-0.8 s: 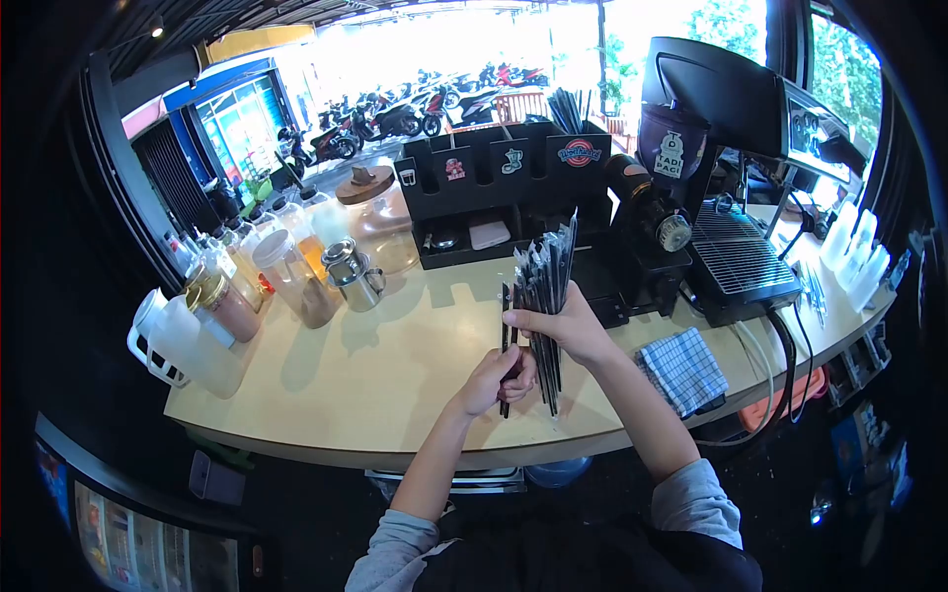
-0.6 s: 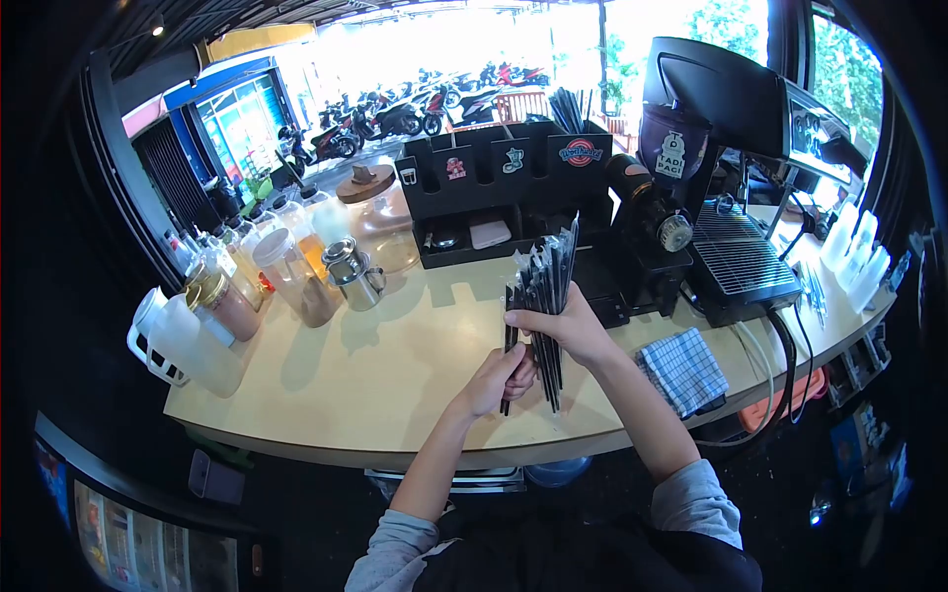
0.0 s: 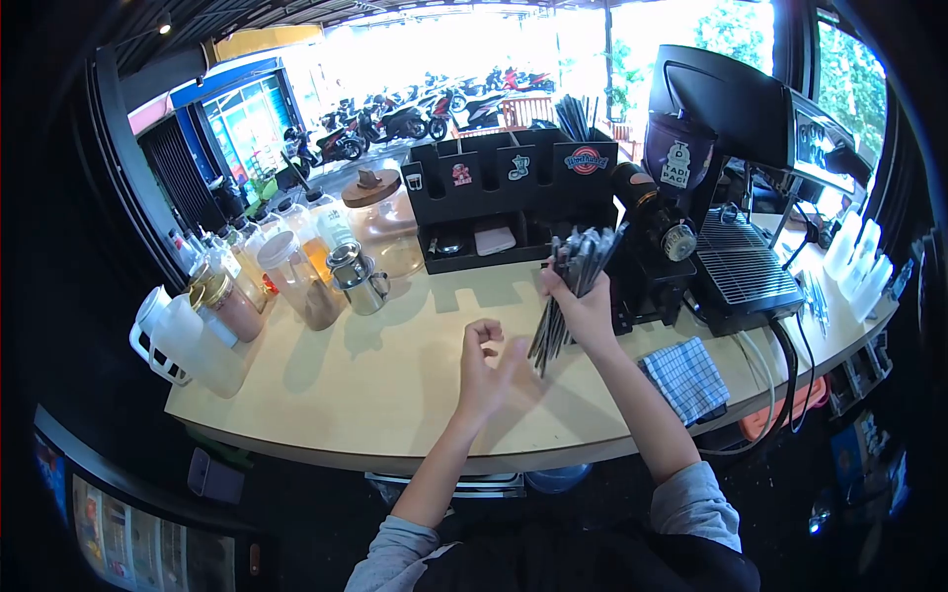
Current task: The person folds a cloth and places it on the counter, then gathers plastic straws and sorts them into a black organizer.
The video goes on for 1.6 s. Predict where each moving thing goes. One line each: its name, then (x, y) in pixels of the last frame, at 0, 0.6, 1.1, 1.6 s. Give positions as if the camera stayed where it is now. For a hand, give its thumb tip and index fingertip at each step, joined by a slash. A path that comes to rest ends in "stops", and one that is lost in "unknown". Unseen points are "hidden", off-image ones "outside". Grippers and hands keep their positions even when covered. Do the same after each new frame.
bundle of wrapped black straws: (567, 296) (506, 331) (449, 311) (508, 301)
left hand: (520, 340)/(495, 326) (470, 298)/(481, 304) (472, 291)/(466, 292) (536, 325)/(519, 295)
right hand: (541, 274)/(545, 266) (493, 342)/(502, 317) (537, 317)/(514, 315) (486, 307)/(515, 254)

